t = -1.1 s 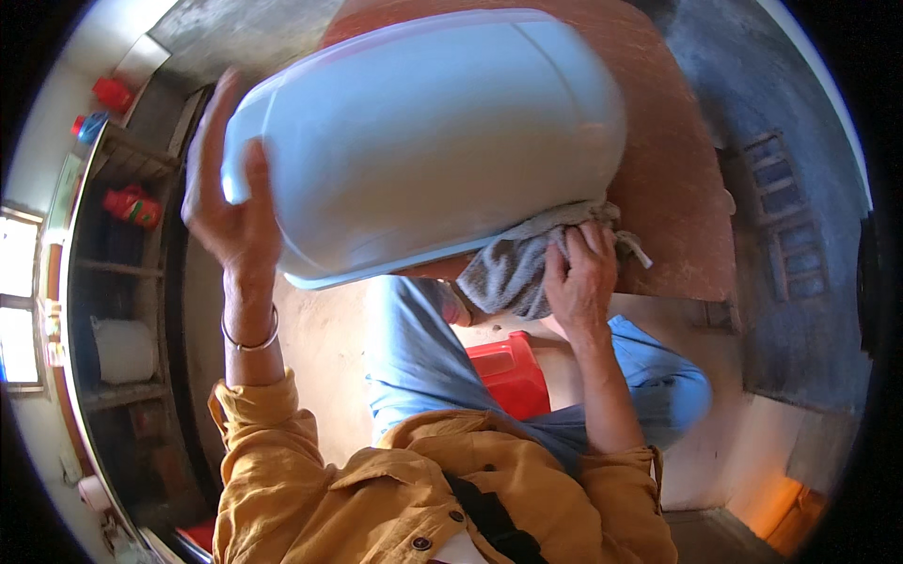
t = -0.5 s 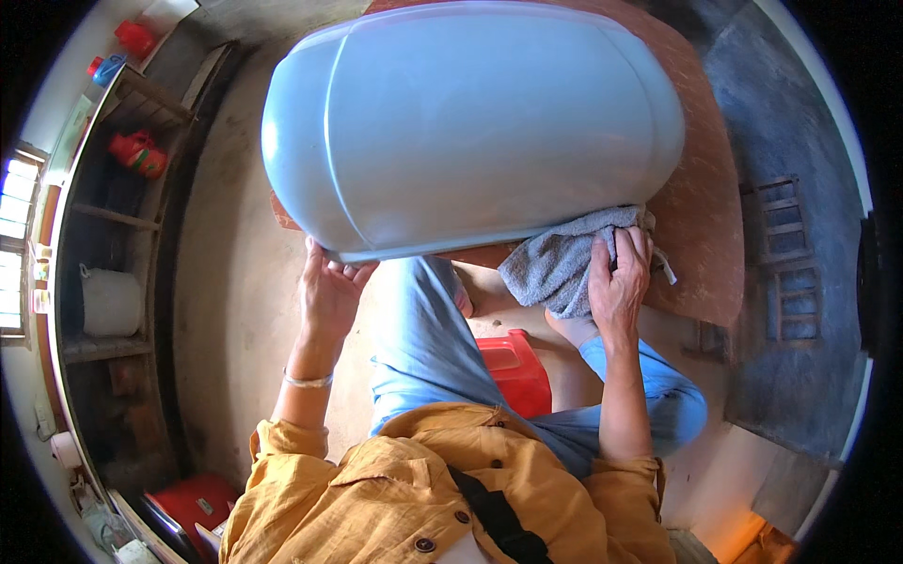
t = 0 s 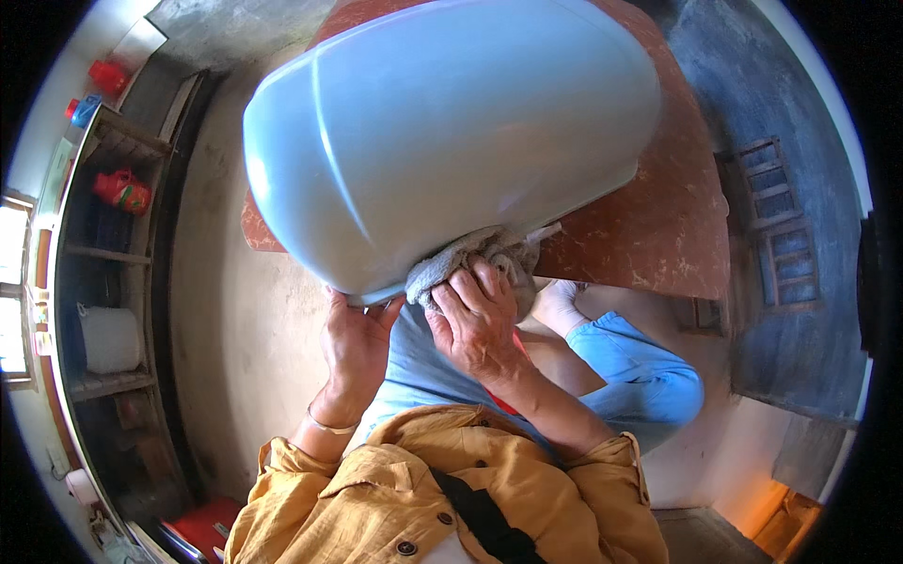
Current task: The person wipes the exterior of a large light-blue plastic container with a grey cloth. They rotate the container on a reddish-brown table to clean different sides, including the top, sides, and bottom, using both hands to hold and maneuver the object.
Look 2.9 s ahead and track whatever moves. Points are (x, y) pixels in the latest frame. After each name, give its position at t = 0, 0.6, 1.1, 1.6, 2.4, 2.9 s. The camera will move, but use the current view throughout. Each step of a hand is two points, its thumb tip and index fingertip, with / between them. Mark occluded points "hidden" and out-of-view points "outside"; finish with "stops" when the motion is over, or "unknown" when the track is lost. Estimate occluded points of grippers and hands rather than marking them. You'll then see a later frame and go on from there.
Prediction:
large light-blue plastic container: (444, 141) (459, 133) (473, 132) (476, 125) (503, 120) (524, 123)
grey cloth: (473, 265) (460, 276) (565, 240) (467, 293) (525, 259) (565, 262)
left hand: (332, 283)/(362, 259) (364, 284)/(398, 262) (339, 281)/(383, 254) (291, 281)/(332, 229) (292, 265)/(332, 210) (298, 266)/(335, 204)
right hand: (428, 303)/(439, 296) (416, 326)/(425, 307) (550, 236)/(596, 213) (474, 261)/(475, 241) (532, 228)/(530, 216) (586, 227)/(591, 212)

